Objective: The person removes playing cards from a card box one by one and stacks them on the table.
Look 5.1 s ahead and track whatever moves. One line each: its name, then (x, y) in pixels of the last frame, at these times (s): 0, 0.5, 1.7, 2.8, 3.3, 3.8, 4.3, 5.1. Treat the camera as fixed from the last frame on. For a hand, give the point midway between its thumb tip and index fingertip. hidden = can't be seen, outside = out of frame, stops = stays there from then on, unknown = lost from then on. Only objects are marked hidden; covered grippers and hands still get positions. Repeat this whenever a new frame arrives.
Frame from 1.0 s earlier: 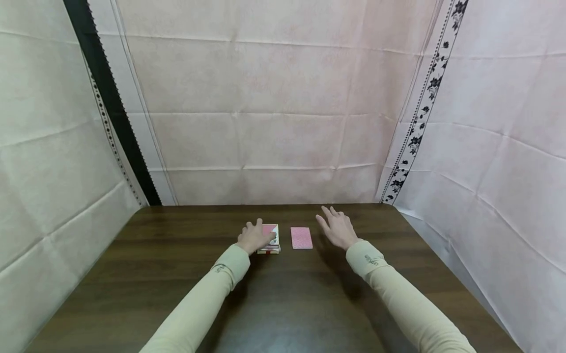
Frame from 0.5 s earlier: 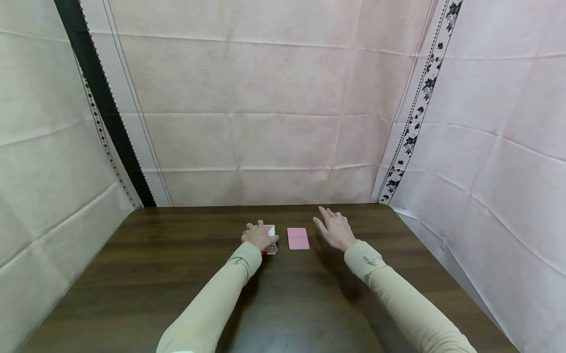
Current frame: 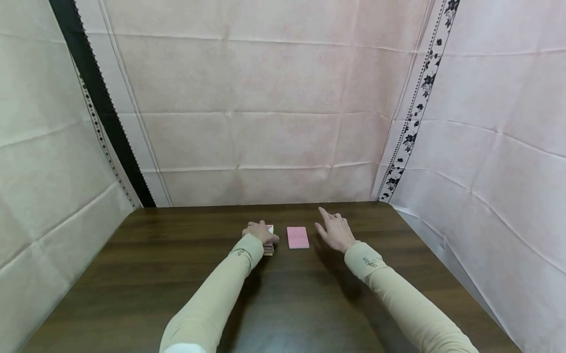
playing card box: (267, 239) (261, 243) hidden (264, 227) (264, 228) (255, 228) stops
pink-backed playing card: hidden hidden hidden hidden hidden (263, 229) (265, 233) (294, 232)
right hand: (315, 215) (315, 218) (265, 225) (266, 226) (267, 228) (261, 233) (264, 236) (290, 231)

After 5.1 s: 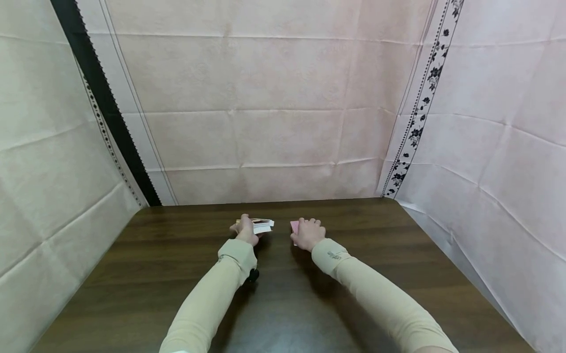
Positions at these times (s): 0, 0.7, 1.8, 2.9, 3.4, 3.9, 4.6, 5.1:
pink-backed playing card: hidden hidden hidden hidden hidden (265, 227) (267, 229) (286, 222)
left hand: (239, 221) (241, 220) (244, 220) (251, 218) (249, 219) (242, 221) (237, 222) (232, 224)
right hand: (295, 228) (295, 232) (286, 223) (266, 224) (267, 225) (265, 230) (267, 236) (286, 228)

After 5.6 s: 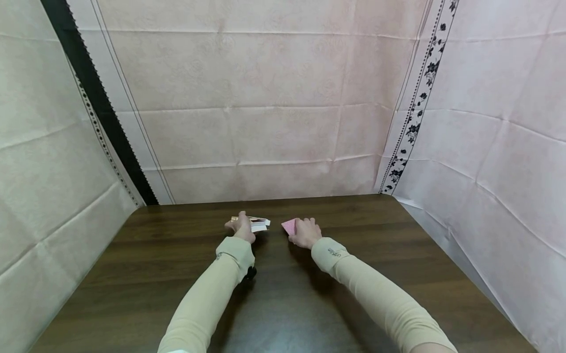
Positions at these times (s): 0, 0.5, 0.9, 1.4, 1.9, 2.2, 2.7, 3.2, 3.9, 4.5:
pink-backed playing card: (291, 227) (295, 227) (296, 228) (296, 228) (295, 227) (304, 227) (304, 227) (304, 227) (304, 227) hidden
left hand: (234, 219) (236, 219) (236, 218) (237, 218) (238, 218) (242, 218) (247, 212) (246, 216) (244, 216) (233, 221)
right hand: (291, 231) (294, 231) (295, 233) (294, 235) (289, 228) (271, 223) (266, 222) (268, 224) (265, 228) (277, 227)

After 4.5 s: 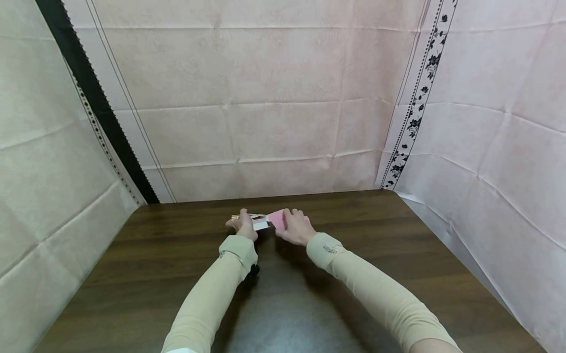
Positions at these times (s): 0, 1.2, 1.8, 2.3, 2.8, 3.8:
pink-backed playing card: (278, 220) (297, 223) (296, 224) (303, 224) stops
left hand: (234, 218) (236, 219) (239, 219) (245, 215) stops
right hand: (278, 224) (296, 225) (293, 223) (263, 220) stops

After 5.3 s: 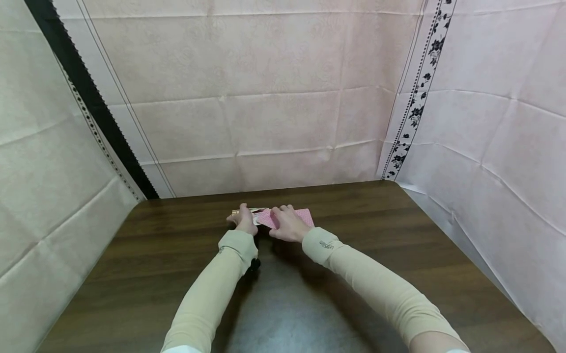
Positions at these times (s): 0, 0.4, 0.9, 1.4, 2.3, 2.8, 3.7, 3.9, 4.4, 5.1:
pink-backed playing card: (267, 219) (278, 209) (298, 210) (298, 215) (302, 216) stops
left hand: (234, 215) (233, 215) (235, 213) (237, 212) (240, 212) (247, 207) (241, 210) (240, 211) (239, 213) (237, 214)
right hand: (269, 224) (279, 216) (296, 213) (297, 216) (281, 212) (264, 214) (266, 216) (263, 219) stops

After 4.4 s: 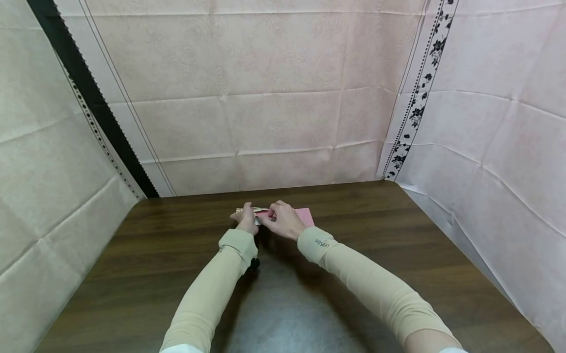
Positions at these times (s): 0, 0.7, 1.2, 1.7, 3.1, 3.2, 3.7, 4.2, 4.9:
pink-backed playing card: (264, 216) (265, 218) (271, 210) (294, 206) (297, 215) (297, 215) (297, 216) (304, 216) (304, 216)
left hand: (239, 212) (237, 213) (231, 214) (233, 212) (237, 211) (237, 211) (238, 211) (241, 208) (248, 204)
right hand: (264, 219) (264, 221) (272, 216) (293, 209) (296, 217) (296, 218) (295, 215) (269, 211) (265, 212)

